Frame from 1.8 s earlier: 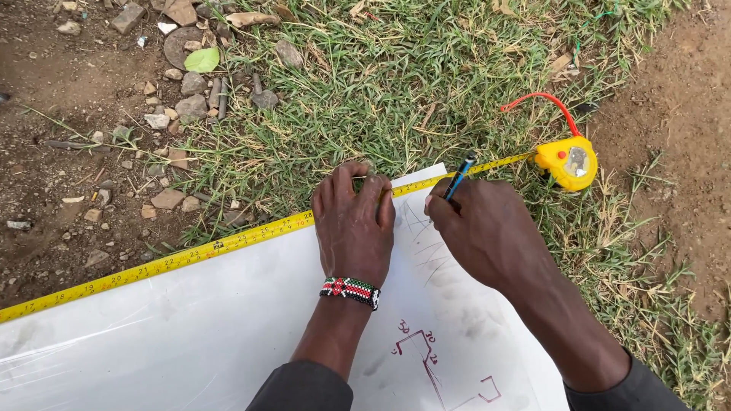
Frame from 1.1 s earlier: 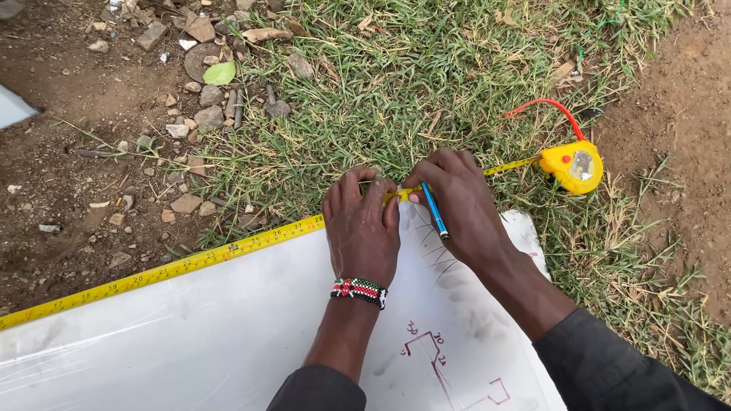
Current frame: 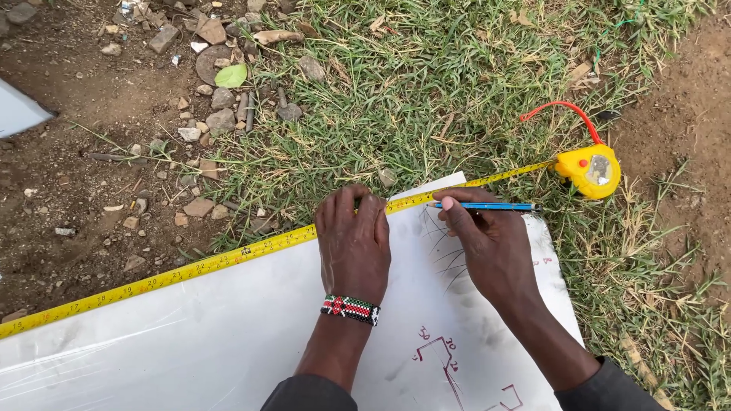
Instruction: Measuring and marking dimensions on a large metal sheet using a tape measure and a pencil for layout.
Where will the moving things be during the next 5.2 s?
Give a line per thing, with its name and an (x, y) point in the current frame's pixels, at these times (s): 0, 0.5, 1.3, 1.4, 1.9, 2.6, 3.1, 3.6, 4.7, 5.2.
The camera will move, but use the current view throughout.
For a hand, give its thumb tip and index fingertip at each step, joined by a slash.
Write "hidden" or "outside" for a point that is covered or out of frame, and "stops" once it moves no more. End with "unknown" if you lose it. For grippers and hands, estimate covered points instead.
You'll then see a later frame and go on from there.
yellow tape measure: (308, 233) (308, 233) (306, 234) (305, 234) (305, 234) (305, 234) (306, 233) (307, 232) (301, 234) (288, 239)
blue pencil: (482, 205) (475, 202) (460, 212) (458, 212) (452, 210) (432, 202) (445, 204) (451, 210) (442, 217) (437, 218)
right hand: (445, 202)/(434, 194) (442, 200)/(435, 200) (426, 208)/(417, 205) (426, 208)/(417, 206) (421, 208)/(413, 206) (413, 213)/(401, 219) (411, 204)/(406, 205) (417, 208)/(414, 203) (408, 210)/(401, 209) (409, 212)/(397, 212)

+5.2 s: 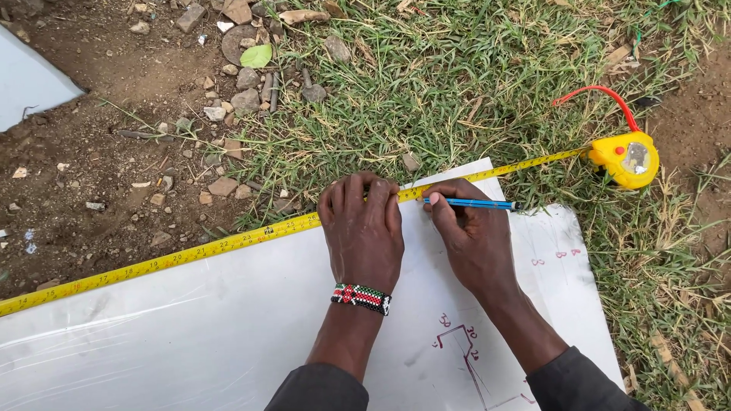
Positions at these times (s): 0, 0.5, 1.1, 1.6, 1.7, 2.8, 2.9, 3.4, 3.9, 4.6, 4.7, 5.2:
yellow tape measure: (313, 220) (313, 220) (315, 220) (314, 219) (316, 217) (308, 224) (308, 225) (295, 227) (267, 234) stops
blue pencil: (466, 202) (457, 193) (460, 188) (534, 173) (511, 189) (455, 213) (450, 218) (431, 212) (428, 211) (427, 210) (421, 207) (427, 213)
left hand: (395, 196)/(395, 196) (395, 194)/(393, 196) (396, 195)/(393, 195) (394, 196)/(394, 194) (394, 196)/(394, 194) (376, 198)/(378, 200) (377, 198)/(379, 200) (372, 202)/(374, 200) (245, 238)/(240, 234) (242, 246)/(249, 239) (238, 248)/(248, 239) (233, 246)/(248, 241)
right hand: (436, 196)/(424, 196) (423, 193)/(416, 198) (427, 186)/(418, 192) (502, 149)/(490, 143) (484, 165)/(476, 154) (450, 186)/(441, 182) (439, 187)/(429, 182) (414, 191)/(415, 188) (409, 189)/(412, 184) (408, 190)/(411, 187) (402, 184)/(403, 189) (406, 190)/(408, 190)

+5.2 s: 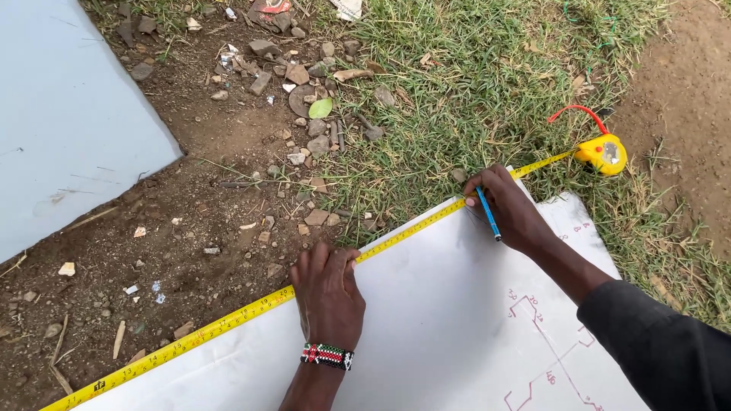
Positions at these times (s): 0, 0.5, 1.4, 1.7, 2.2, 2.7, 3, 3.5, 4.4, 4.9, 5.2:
yellow tape measure: (365, 255) (365, 258) (313, 282) (276, 300) (282, 308) (290, 297) (312, 287) (312, 284) (303, 287) (237, 329) (225, 333)
blue pencil: (488, 212) (457, 256) (376, 265) (374, 265) (374, 266) (373, 266) (374, 265) (375, 263) (386, 310) (279, 333) (271, 325)
left hand: (345, 264)/(357, 257) (349, 262)/(355, 262) (287, 291)/(289, 279) (177, 339)/(177, 325) (114, 410)/(115, 396) (116, 398)/(143, 365) (207, 344)/(212, 329) (207, 340)/(216, 325) (202, 343)/(217, 326) stops
right hand: (467, 198)/(467, 197) (427, 240)/(413, 234) (357, 263)/(355, 260) (355, 263)/(355, 259) (355, 261)/(355, 257) (355, 263)/(355, 257) (358, 261)/(357, 258) (357, 259)/(355, 256) (356, 298)/(343, 279) (265, 326)/(242, 321) (248, 326)/(246, 313)

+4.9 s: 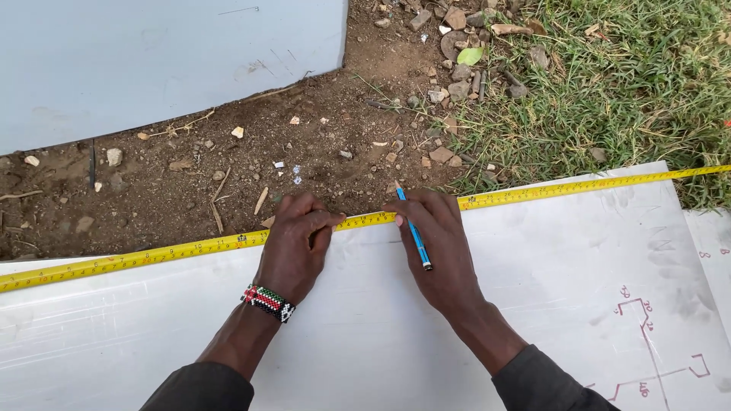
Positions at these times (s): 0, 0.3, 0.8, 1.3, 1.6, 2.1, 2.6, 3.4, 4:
yellow tape measure: (368, 219) (350, 223) (306, 229) (291, 230) (282, 232) (253, 236) (245, 237) (253, 236) (252, 235)
blue pencil: (413, 228) (392, 230) (392, 229) (388, 227) (353, 236) (305, 239) (294, 231) (298, 239) (296, 223)
left hand: (327, 226)/(342, 218) (326, 225)/(343, 217) (222, 241)/(232, 234) (205, 244)/(210, 241) (206, 244)/(208, 242) (201, 243)/(203, 244) stops
right hand: (402, 218)/(385, 207) (373, 223)/(371, 213) (370, 227)/(371, 212) (371, 225)/(368, 208) (323, 221)/(314, 205) (276, 234)/(273, 237) (274, 232)/(271, 248) (267, 232)/(269, 239) (264, 217)/(266, 223)

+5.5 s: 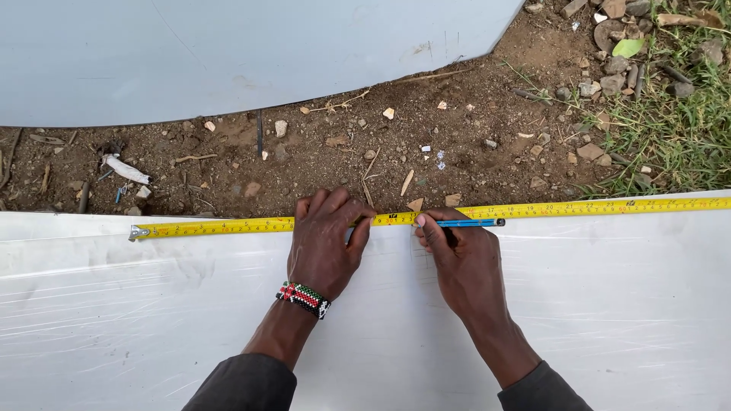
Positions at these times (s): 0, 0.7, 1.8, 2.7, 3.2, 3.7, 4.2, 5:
yellow tape measure: (411, 218) (408, 220) (401, 221) (390, 221) (389, 221) (381, 221) (413, 219) (400, 222)
blue pencil: (460, 223) (449, 231) (464, 227) (437, 229) (411, 213) (432, 220) (472, 211) (433, 241)
left hand: (370, 219)/(372, 220) (366, 220)/(368, 220) (369, 219)/(368, 221) (366, 220)/(368, 222) (367, 219)/(368, 221) (366, 218)/(367, 219) (367, 220)/(369, 220) (332, 220)/(336, 207)
right hand: (425, 218)/(420, 222) (429, 211)/(428, 201) (419, 221)/(414, 218) (402, 227)/(396, 225) (387, 233)/(380, 241) (396, 221)/(391, 220) (451, 199)/(438, 196) (409, 224)/(412, 219)

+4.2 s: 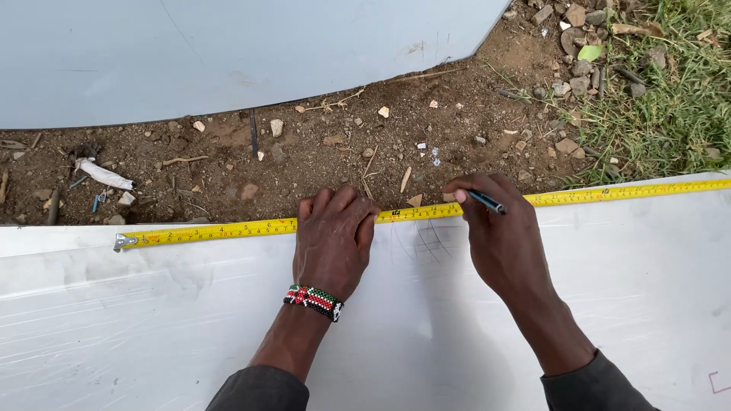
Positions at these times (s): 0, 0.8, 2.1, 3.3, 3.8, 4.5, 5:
yellow tape measure: (423, 212) (407, 216) (385, 217) (360, 220) (350, 222) stops
blue pencil: (483, 200) (440, 234) (435, 219) (409, 226) (397, 227) (397, 215) (389, 214)
left hand: (374, 216)/(376, 217) (339, 218)/(342, 205) (320, 223)/(319, 226) stops
right hand: (463, 189)/(448, 188) (416, 218)/(417, 213) (406, 211)/(397, 219) (376, 215)/(367, 218) (365, 220)/(358, 222) (366, 208)/(358, 222) (363, 218)/(353, 239)

